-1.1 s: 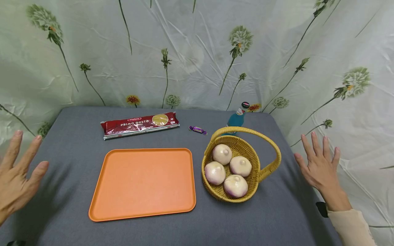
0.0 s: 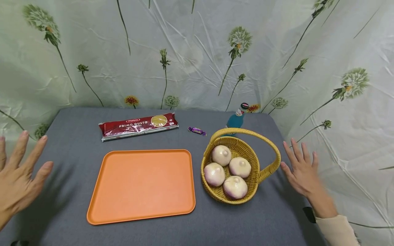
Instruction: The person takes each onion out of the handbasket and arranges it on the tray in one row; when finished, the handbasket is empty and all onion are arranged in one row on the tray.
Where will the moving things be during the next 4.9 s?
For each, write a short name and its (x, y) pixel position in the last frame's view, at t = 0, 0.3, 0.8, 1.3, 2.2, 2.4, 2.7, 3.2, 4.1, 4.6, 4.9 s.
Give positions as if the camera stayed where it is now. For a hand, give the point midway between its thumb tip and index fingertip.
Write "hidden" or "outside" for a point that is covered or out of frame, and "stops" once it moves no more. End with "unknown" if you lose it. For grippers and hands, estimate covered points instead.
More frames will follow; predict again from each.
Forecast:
left hand: (40, 151) (47, 145) (65, 141) (86, 138) (153, 145) (170, 150) (185, 156) (207, 169) (225, 178) (222, 178) (222, 179)
right hand: (282, 153) (274, 158) (268, 163) (256, 166) (252, 169) (251, 169) unknown

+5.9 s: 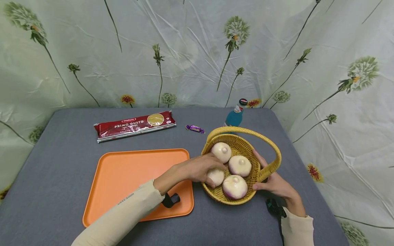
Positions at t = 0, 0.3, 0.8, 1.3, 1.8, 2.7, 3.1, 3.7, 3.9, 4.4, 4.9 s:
white and purple onion: (214, 176) (214, 176) (217, 175) (215, 177) (208, 177) (176, 171) (162, 169) (139, 169) (132, 169) (120, 172) (113, 175)
left hand: (219, 180) (220, 180) (222, 179) (221, 181) (215, 182) (183, 176) (167, 174) (143, 173) (136, 172) (124, 174) (117, 177)

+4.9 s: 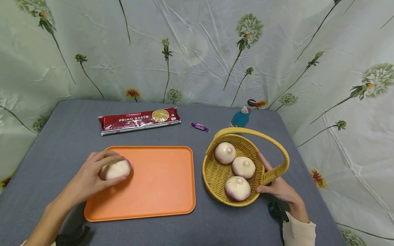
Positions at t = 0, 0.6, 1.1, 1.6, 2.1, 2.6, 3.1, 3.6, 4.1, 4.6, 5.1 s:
white and purple onion: (116, 169) (113, 173) (111, 174) stops
left hand: (121, 172) (118, 176) (116, 177) (113, 177) (112, 178) (112, 178) (111, 177) (116, 171) (128, 167) (146, 162) (167, 163)

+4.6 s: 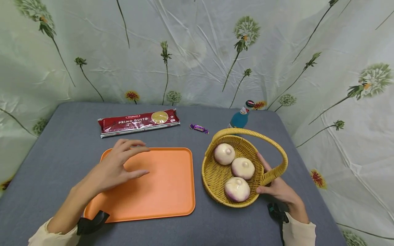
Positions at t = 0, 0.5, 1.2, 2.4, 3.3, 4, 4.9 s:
left hand: (145, 163) (166, 164) (193, 172) (237, 187) (242, 192) stops

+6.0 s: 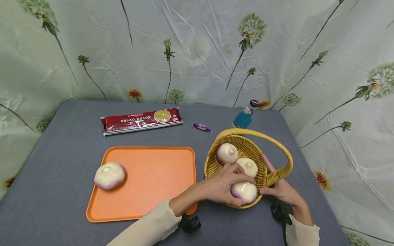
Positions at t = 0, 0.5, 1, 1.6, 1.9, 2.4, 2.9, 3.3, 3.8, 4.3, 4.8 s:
white and purple onion: (243, 191) (239, 191) (233, 187) (221, 182) (215, 180) (204, 177) (189, 174) (174, 172) (161, 168) (148, 166) (141, 166)
left hand: (249, 196) (245, 196) (238, 191) (226, 187) (220, 186) (209, 182) (194, 179) (178, 176) (164, 172) (153, 169) (146, 170)

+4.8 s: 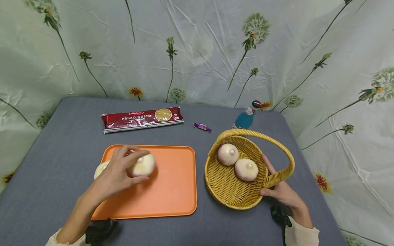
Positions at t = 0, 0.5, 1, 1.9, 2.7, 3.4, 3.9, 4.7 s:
white and purple onion: (141, 165) (138, 166) (139, 168) (137, 170) (137, 171) (137, 171) (139, 175) hidden
left hand: (146, 168) (142, 170) (142, 172) (141, 172) (140, 174) (143, 171) (148, 169) (172, 166)

